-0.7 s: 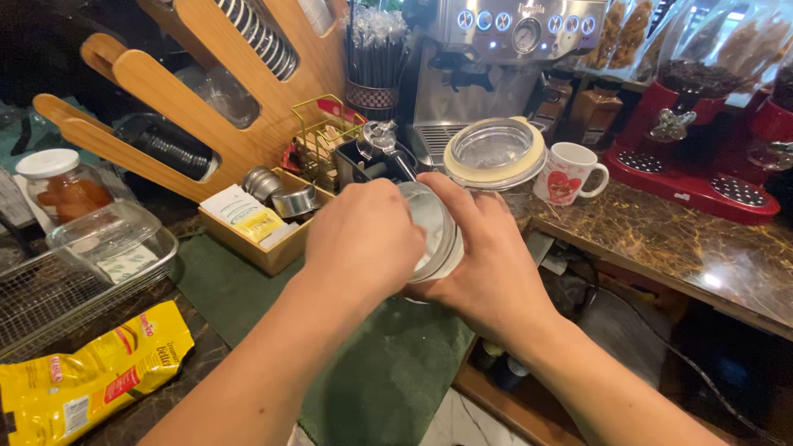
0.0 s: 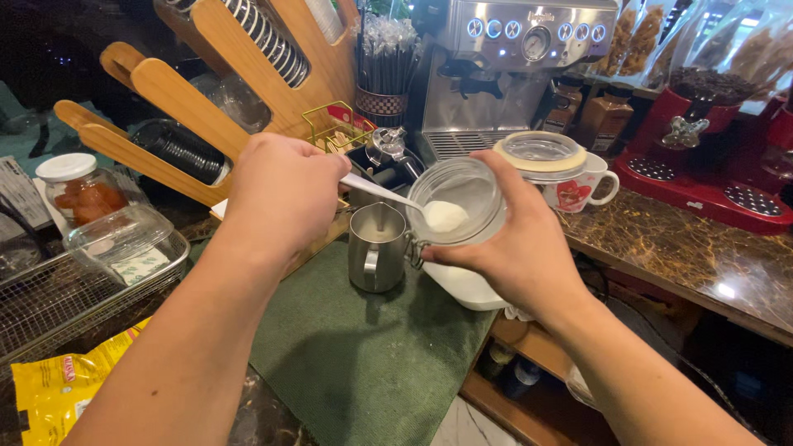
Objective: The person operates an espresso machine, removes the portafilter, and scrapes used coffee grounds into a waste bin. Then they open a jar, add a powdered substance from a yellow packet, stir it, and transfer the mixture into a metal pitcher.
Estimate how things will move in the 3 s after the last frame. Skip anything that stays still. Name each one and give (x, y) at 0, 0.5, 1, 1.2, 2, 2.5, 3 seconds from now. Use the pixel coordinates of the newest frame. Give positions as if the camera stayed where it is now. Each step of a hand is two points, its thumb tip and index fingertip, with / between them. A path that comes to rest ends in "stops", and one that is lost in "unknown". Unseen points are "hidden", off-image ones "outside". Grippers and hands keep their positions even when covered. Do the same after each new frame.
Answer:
glass clip-top jar of white powder: (468, 229) (465, 227) (468, 226) (476, 223) (520, 237) (545, 227) (213, 311)
metal spoon: (396, 198) (393, 193) (380, 183) (346, 158) (358, 228) hidden hidden
left hand: (343, 163)/(333, 181) (339, 160)/(336, 178) (301, 155)/(306, 178) (260, 132)/(264, 157) (350, 214)/(338, 208) (290, 164)/(273, 144) (137, 152)/(207, 206)
right hand: (429, 260)/(478, 151) (425, 253)/(480, 146) (427, 251)/(480, 146) (435, 244)/(491, 142) (499, 218)/(560, 156) (594, 238)/(596, 59) (228, 400)/(163, 175)

